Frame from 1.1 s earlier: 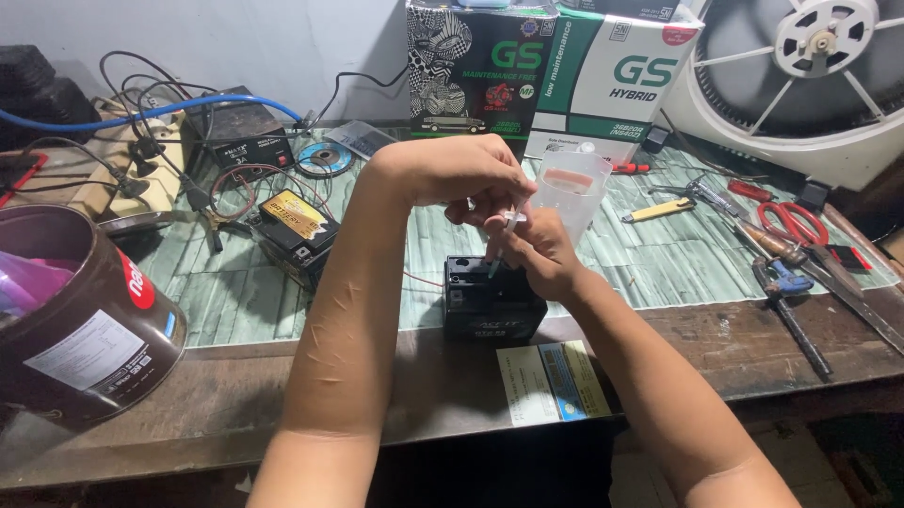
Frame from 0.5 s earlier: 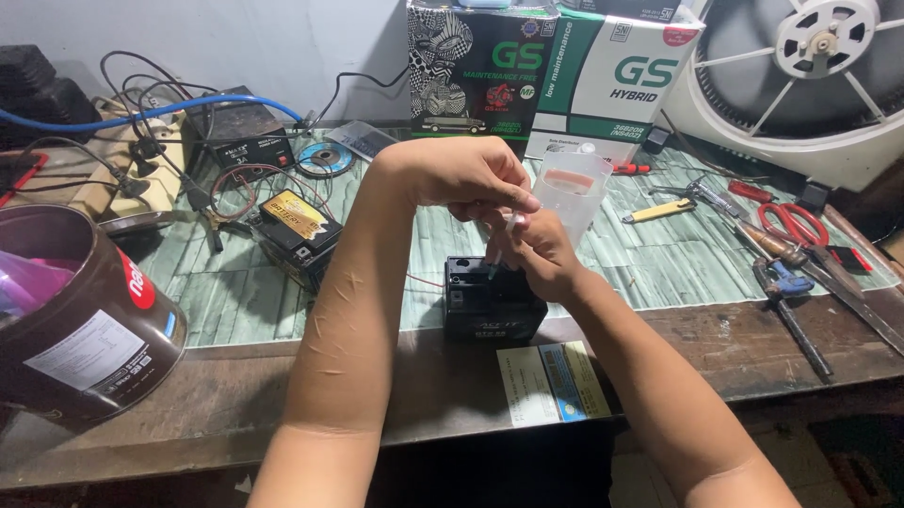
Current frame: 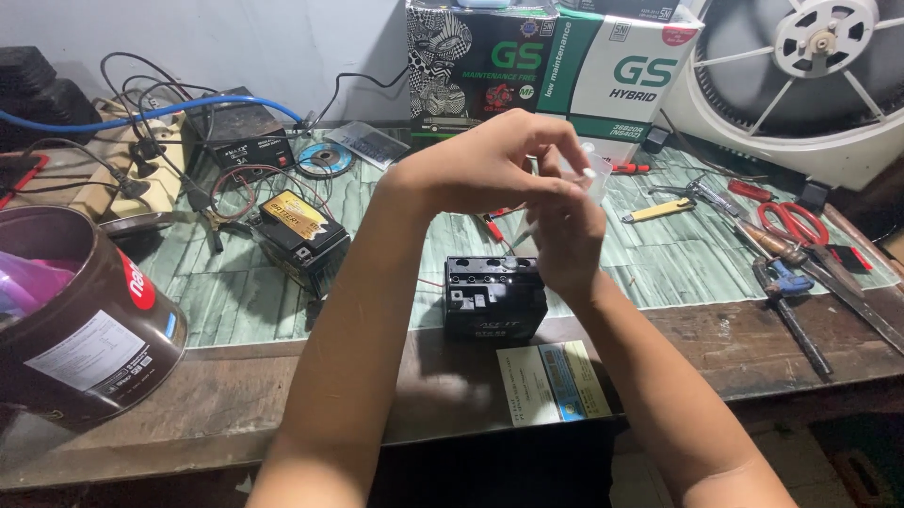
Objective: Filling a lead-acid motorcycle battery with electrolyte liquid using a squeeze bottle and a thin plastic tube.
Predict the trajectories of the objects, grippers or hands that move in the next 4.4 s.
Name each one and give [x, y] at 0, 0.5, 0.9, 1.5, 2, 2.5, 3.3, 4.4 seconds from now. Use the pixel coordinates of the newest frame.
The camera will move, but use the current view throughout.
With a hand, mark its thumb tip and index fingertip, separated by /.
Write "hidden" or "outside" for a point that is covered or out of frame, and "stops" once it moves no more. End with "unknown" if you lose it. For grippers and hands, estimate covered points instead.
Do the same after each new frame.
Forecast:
small clear plastic syringe: [552, 209] [634, 156] [598, 155] [588, 158] hidden hidden hidden hidden
left hand: [581, 196]/[587, 179] [605, 176]/[595, 133] [596, 158]/[595, 140] [580, 151]/[583, 140] [568, 151]/[573, 148] [574, 160]/[576, 148] [564, 155]/[599, 105] [568, 150]/[595, 104]
right hand: [541, 196]/[535, 205] [628, 151]/[621, 154] [602, 152]/[593, 178] [584, 157]/[581, 158] [573, 161]/[580, 157] [566, 162]/[575, 161] [556, 170]/[576, 168] [562, 170]/[575, 186]

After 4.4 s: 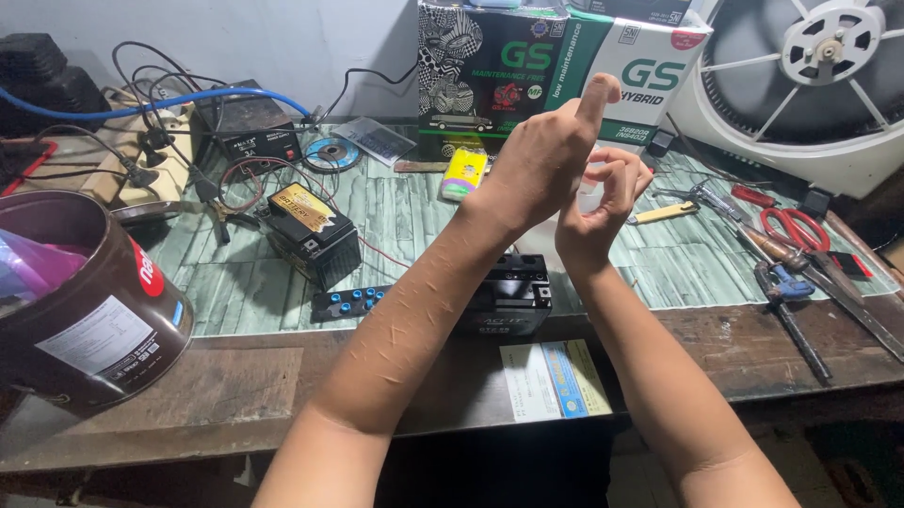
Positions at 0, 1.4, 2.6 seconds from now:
left hand: [579, 152]/[608, 106] [580, 137]/[604, 88] [617, 154]/[622, 117]

